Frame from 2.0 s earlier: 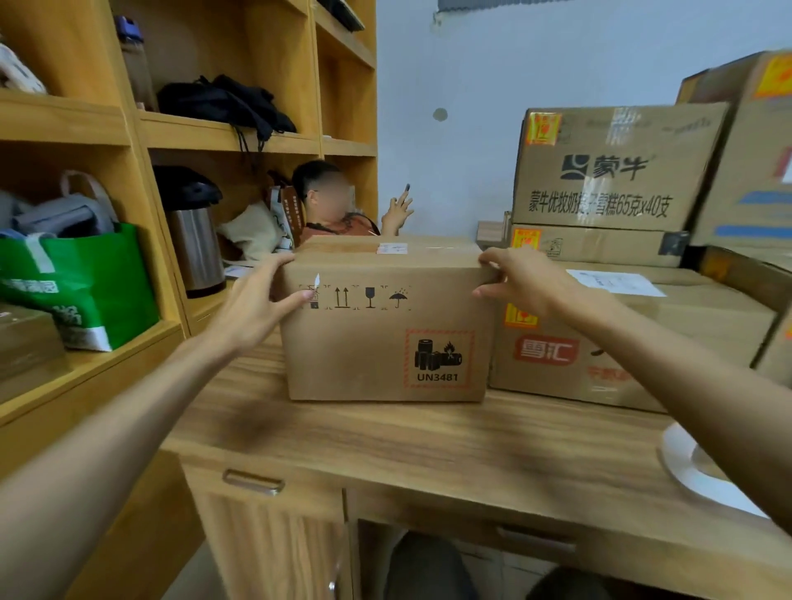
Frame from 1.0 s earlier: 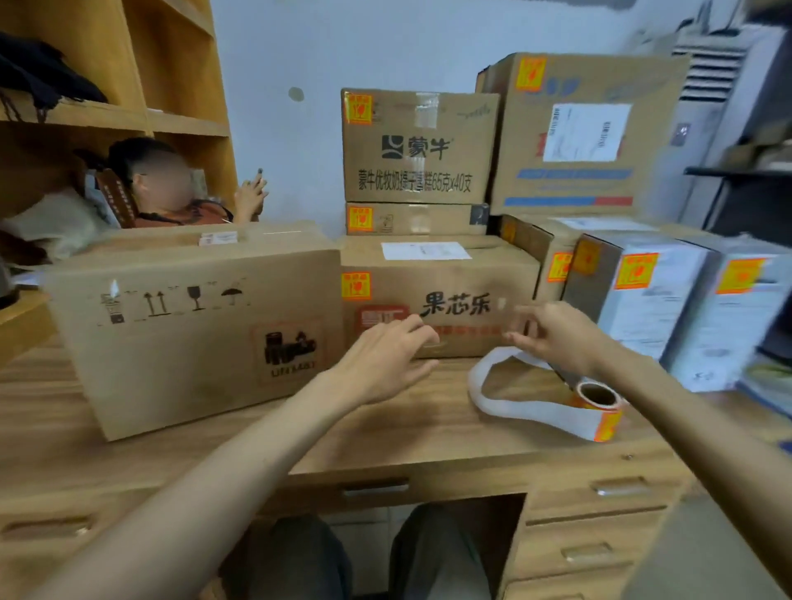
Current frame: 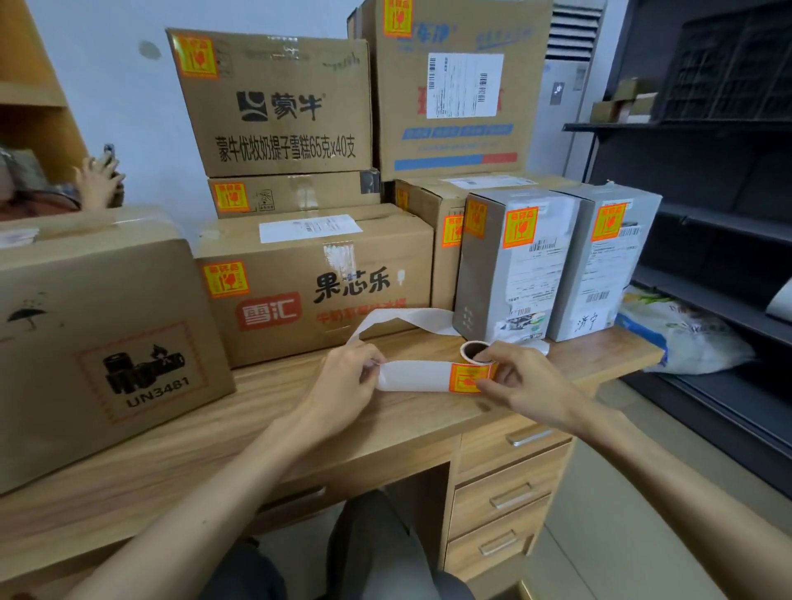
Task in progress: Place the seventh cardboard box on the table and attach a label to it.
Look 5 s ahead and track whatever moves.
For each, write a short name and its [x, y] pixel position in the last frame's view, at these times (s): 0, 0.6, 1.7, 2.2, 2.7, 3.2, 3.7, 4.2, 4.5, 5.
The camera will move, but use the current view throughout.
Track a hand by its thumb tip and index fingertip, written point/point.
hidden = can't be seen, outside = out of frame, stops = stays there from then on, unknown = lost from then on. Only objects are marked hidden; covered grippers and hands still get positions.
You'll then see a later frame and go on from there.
roll of orange labels with white backing strip: [476, 364] [458, 358] [461, 358] [460, 357] stops
orange fragile sticker: [468, 377] [434, 369] [435, 375] [432, 377] [434, 382] [436, 380] [434, 380] [450, 383] [459, 385] [467, 377]
left hand: [370, 367]/[384, 365] [364, 354]/[381, 324] [421, 367]/[425, 371] [411, 369]/[422, 368] [412, 372]/[426, 375] [414, 373]/[427, 370] [412, 372]/[423, 368] [408, 368]/[418, 367] [409, 370]/[418, 367] [409, 369]/[418, 360]
right hand: [477, 382]/[471, 367] [454, 361]/[455, 360] [455, 361]/[456, 361] [448, 366]/[456, 351] [417, 377]/[434, 378] [419, 375]/[433, 383] [430, 375]/[436, 379] [465, 380]/[467, 386] [478, 380]/[479, 386] [495, 372]/[499, 381]

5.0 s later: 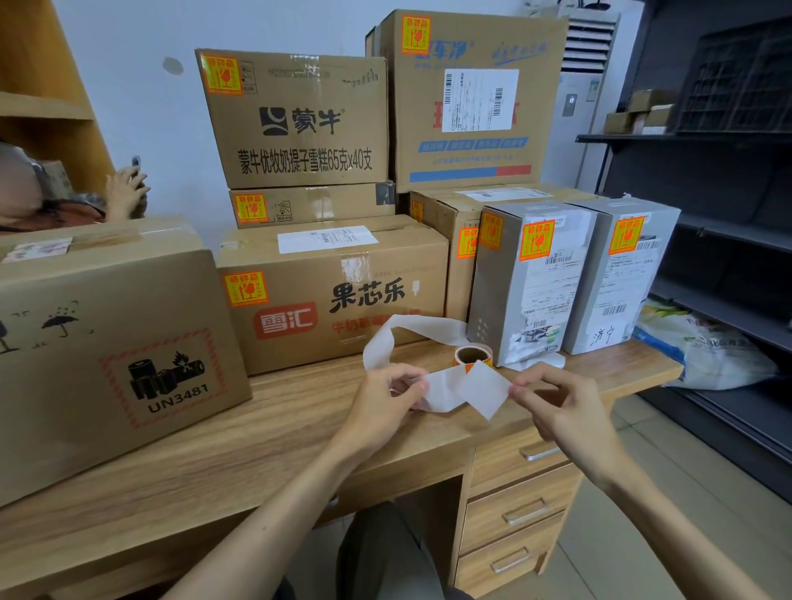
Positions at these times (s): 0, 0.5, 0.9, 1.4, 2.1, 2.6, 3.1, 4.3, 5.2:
brown cardboard box marked UN3481: [109, 359] [109, 359] [109, 359] [109, 359] [109, 359] [109, 359] [109, 359] [109, 359] [35, 358]
roll of orange labels with white backing strip: [473, 364] [319, 375] stops
orange fragile sticker: [484, 390] [445, 350] [384, 359] [291, 352] outside outside outside outside outside
left hand: [424, 380]/[433, 371] [407, 346]/[417, 357] [378, 353]/[385, 362] [264, 347]/[272, 352] outside outside outside outside outside
right hand: [511, 385]/[516, 394] [466, 359]/[470, 365] [391, 384]/[393, 386] [321, 342]/[326, 350] outside outside outside outside outside

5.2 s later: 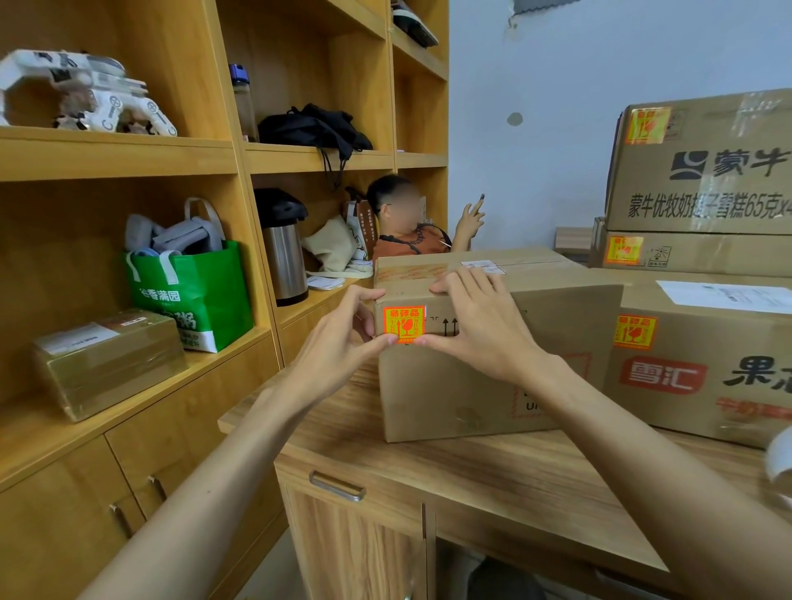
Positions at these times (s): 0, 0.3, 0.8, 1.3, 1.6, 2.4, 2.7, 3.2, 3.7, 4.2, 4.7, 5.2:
brown cardboard box marked UN3481: [495, 346] [493, 346] [466, 351] [445, 352] [480, 349] [514, 350] stops
roll of orange labels with white backing strip: [781, 464] [781, 464] [781, 464] [781, 464] [781, 464] [781, 464] [781, 464] outside outside outside outside outside
orange fragile sticker: [405, 323] [411, 332] [417, 335] [504, 321] hidden hidden hidden hidden hidden hidden hidden hidden
left hand: [395, 338]/[383, 292] [398, 341]/[387, 301] [348, 293]/[367, 256] [359, 317]/[373, 282] [417, 324]/[420, 287] [484, 316]/[470, 279] [663, 381]/[647, 358] outside outside outside outside outside
right hand: [412, 336]/[438, 292] [416, 340]/[441, 298] [377, 338]/[430, 303] [476, 337]/[483, 301] [553, 325]/[550, 286] [613, 315]/[612, 284] [767, 381]/[772, 375] outside outside outside outside outside

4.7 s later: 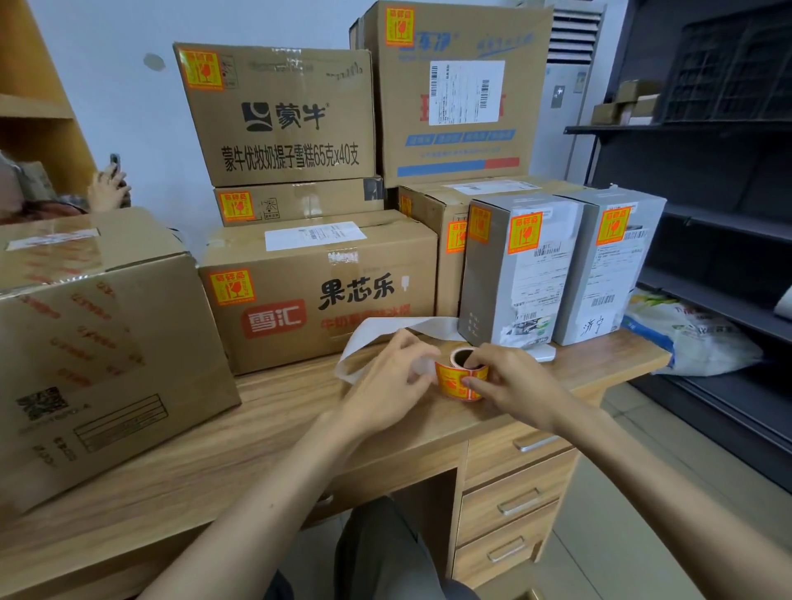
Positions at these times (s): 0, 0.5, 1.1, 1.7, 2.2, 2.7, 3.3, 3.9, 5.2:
roll of orange labels with white backing strip: [465, 372] [473, 367] [471, 364] [473, 363] [471, 363] [471, 363] [474, 365] [281, 376] [281, 376]
orange fragile sticker: [450, 381] [451, 385] [452, 391] [454, 389] [452, 391] [458, 392] [494, 395] [447, 346] [51, 376]
left hand: [432, 371]/[442, 355] [432, 381]/[436, 383] [434, 381]/[442, 389] [434, 383]/[444, 387] [437, 383]/[447, 389] [432, 381]/[441, 386] [430, 380]/[441, 379] [433, 337]/[439, 357] [18, 379]/[19, 387]
right hand: [463, 380]/[462, 370] [466, 379]/[467, 368] [442, 394]/[459, 390] [440, 385]/[453, 390] [442, 384]/[452, 389] [467, 389]/[470, 395] [512, 389]/[518, 398] [465, 365]/[471, 372] [90, 363]/[94, 372]

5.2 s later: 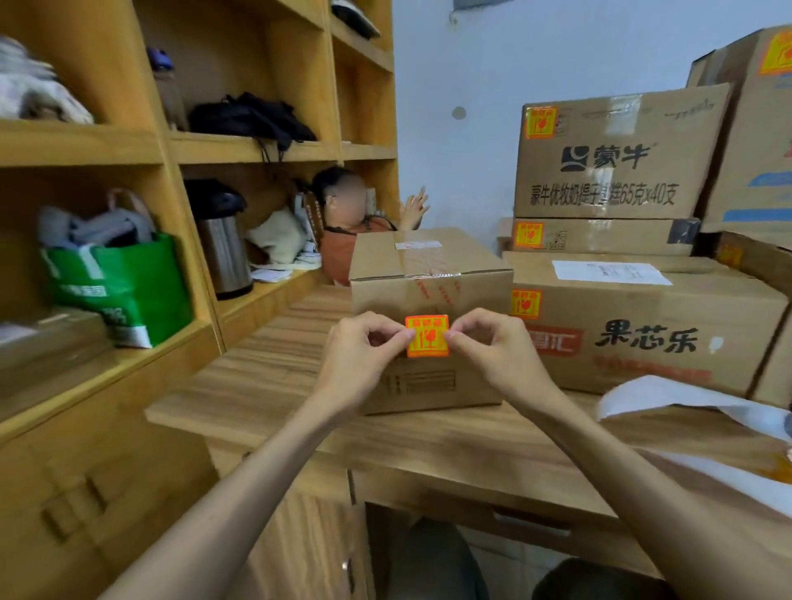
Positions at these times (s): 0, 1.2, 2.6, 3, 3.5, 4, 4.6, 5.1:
brown cardboard box marked UN3481: [431, 315] [431, 315] [431, 315] [431, 315] [431, 315] [429, 320] [393, 330] [385, 331]
orange fragile sticker: hidden hidden hidden hidden hidden hidden [423, 309] [311, 310]
orange fragile sticker: [427, 335] [374, 301] [375, 303] [374, 302] [374, 302] [373, 302] [304, 291] hidden
left hand: [411, 331]/[414, 336] [362, 292]/[356, 303] [359, 293]/[360, 273] [362, 309]/[359, 272] [365, 315]/[359, 271] [351, 285]/[360, 274] [288, 272]/[297, 262] [299, 306]/[290, 273]
right hand: [446, 334]/[448, 341] [395, 300]/[397, 310] [388, 296]/[404, 276] [390, 308]/[403, 273] [388, 306]/[405, 274] [404, 283]/[411, 266] [386, 308]/[400, 280] [430, 263]/[439, 250]

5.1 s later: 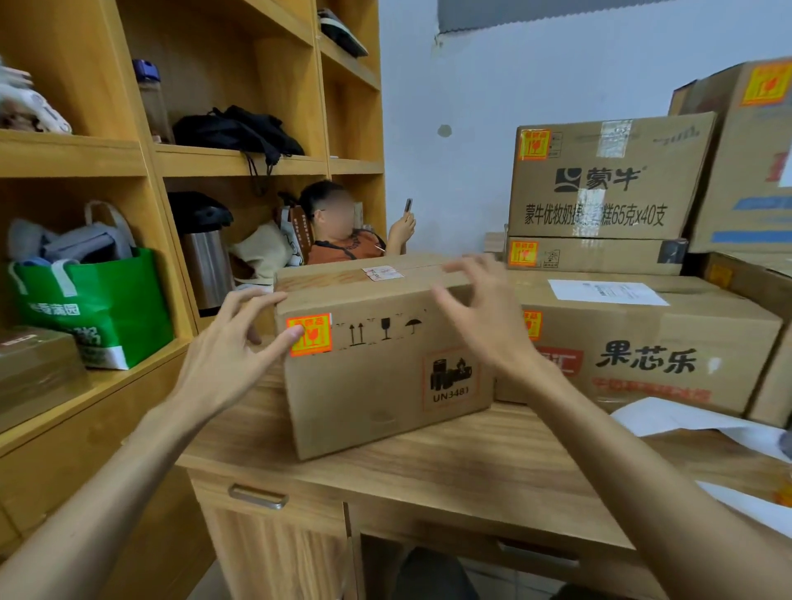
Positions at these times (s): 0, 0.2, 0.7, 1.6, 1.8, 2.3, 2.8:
brown cardboard box marked UN3481: [386, 355] [371, 354] [369, 348] [482, 183] [554, 172] [675, 202] [671, 225]
orange fragile sticker: [309, 334] [276, 329] [271, 305] [375, 89] [445, 80] [574, 129] [578, 163]
left hand: [297, 330]/[285, 294] [267, 326]/[256, 287] [289, 343]/[276, 295] [387, 147]/[363, 76] [456, 141]/[419, 69] [589, 174]/[552, 120] [593, 202]/[563, 153]
right hand: [434, 284]/[442, 271] [469, 298]/[499, 284] [449, 331]/[459, 313] [610, 170]/[609, 166] [696, 145]/[693, 140] outside outside

